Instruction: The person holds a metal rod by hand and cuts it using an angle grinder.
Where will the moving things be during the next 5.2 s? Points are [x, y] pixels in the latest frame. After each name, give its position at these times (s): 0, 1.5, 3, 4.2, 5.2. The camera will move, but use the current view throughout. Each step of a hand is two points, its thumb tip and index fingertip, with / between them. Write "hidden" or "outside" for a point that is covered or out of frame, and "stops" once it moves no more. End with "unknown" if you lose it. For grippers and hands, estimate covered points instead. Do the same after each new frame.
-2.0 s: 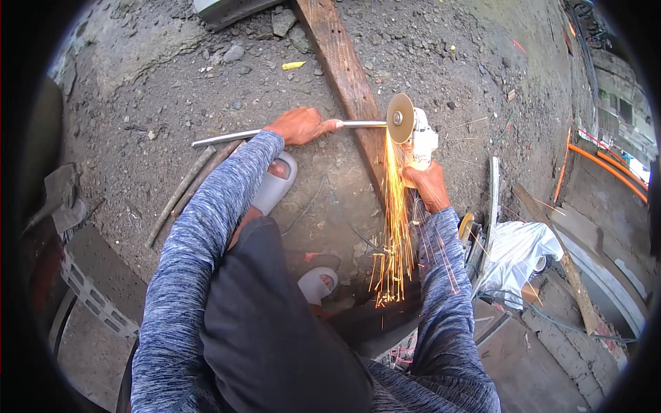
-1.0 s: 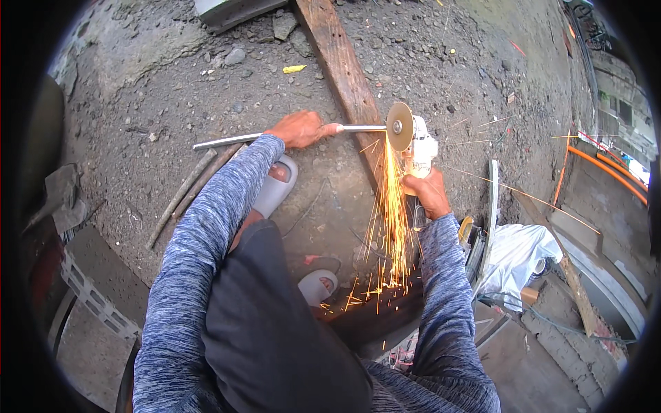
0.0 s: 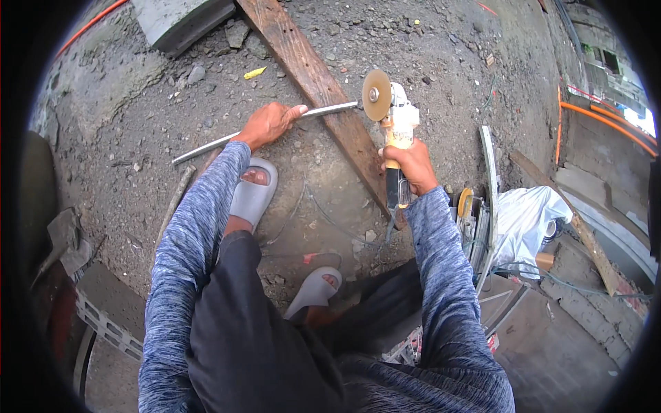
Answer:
left hand: [304, 110]/[287, 126] [309, 126]/[287, 126] [311, 122]/[290, 128] stops

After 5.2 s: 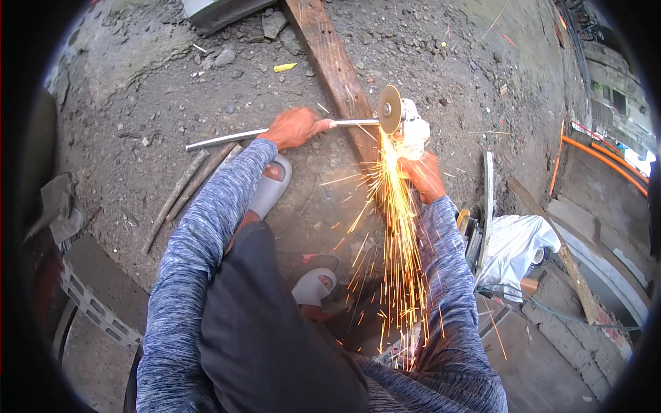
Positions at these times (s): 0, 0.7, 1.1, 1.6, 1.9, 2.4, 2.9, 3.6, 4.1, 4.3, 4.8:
silver metal rod: [282, 128] [282, 127] [282, 126] [283, 127] [282, 127] [282, 128] [283, 127] [282, 128] [288, 127] [304, 114] [298, 121]
angle grinder: [412, 142] [413, 146] [413, 147] [413, 144] [414, 145] [414, 147] [414, 146] [411, 146] [442, 172] [440, 188] [420, 189]
left hand: [333, 125]/[308, 132] [329, 132]/[307, 131] [330, 131]/[312, 130] [333, 130]/[312, 130] [333, 130]/[313, 130] [332, 130]/[315, 130] [333, 129]/[311, 132] [333, 132]/[316, 131] [328, 132]/[308, 129] [333, 129]/[313, 122] [320, 134]/[298, 125]
right hand: [398, 160]/[398, 150] [398, 167]/[401, 162] [399, 167]/[401, 160] [399, 164]/[400, 156] [399, 167]/[400, 158] [399, 167]/[401, 159] [398, 167]/[401, 160] [396, 167]/[399, 159] [425, 183]/[424, 179] [423, 198]/[421, 193] [404, 206]/[401, 192]

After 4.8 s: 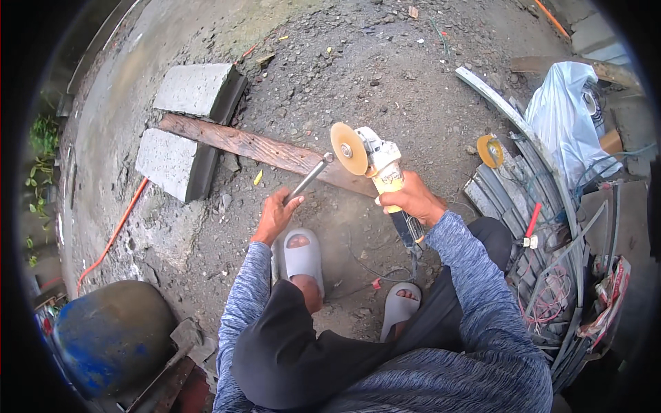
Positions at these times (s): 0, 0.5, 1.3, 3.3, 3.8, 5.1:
silver metal rod: [283, 203] [284, 201] [259, 192] [289, 216] [295, 218] [294, 224]
angle grinder: [387, 173] [383, 175] [395, 168] [373, 163] [369, 159] [367, 154]
left hand: [302, 199]/[287, 205] [304, 199]/[290, 201] [275, 187]/[266, 191] [303, 203]/[297, 207] [306, 201]/[302, 207] [308, 205]/[303, 212]
right hand: [381, 199]/[379, 188] [381, 200]/[380, 185] [387, 194]/[388, 186] [370, 188]/[374, 176] [370, 186]/[373, 173] [369, 178]/[370, 164]

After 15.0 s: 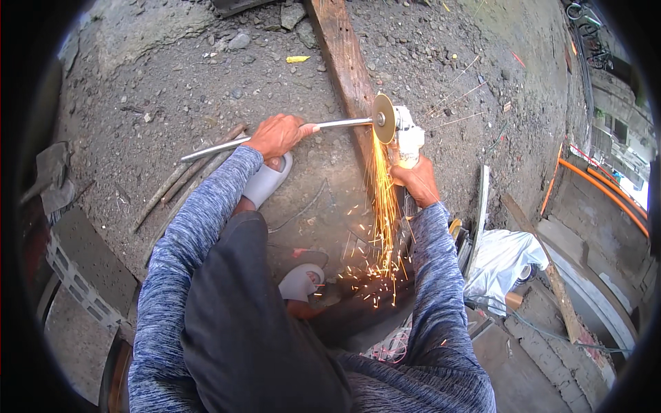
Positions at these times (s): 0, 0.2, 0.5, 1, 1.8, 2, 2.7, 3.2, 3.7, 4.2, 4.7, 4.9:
left hand: [316, 128]/[295, 136] [317, 134]/[295, 132] [317, 136]/[295, 133] [316, 137]/[293, 135] [317, 137]/[292, 137] [316, 137]/[292, 137] [317, 137]/[292, 137] [318, 136]/[292, 140] [319, 135]/[292, 141] [320, 142]/[295, 136] [315, 126]/[292, 132] [315, 130]/[292, 132]

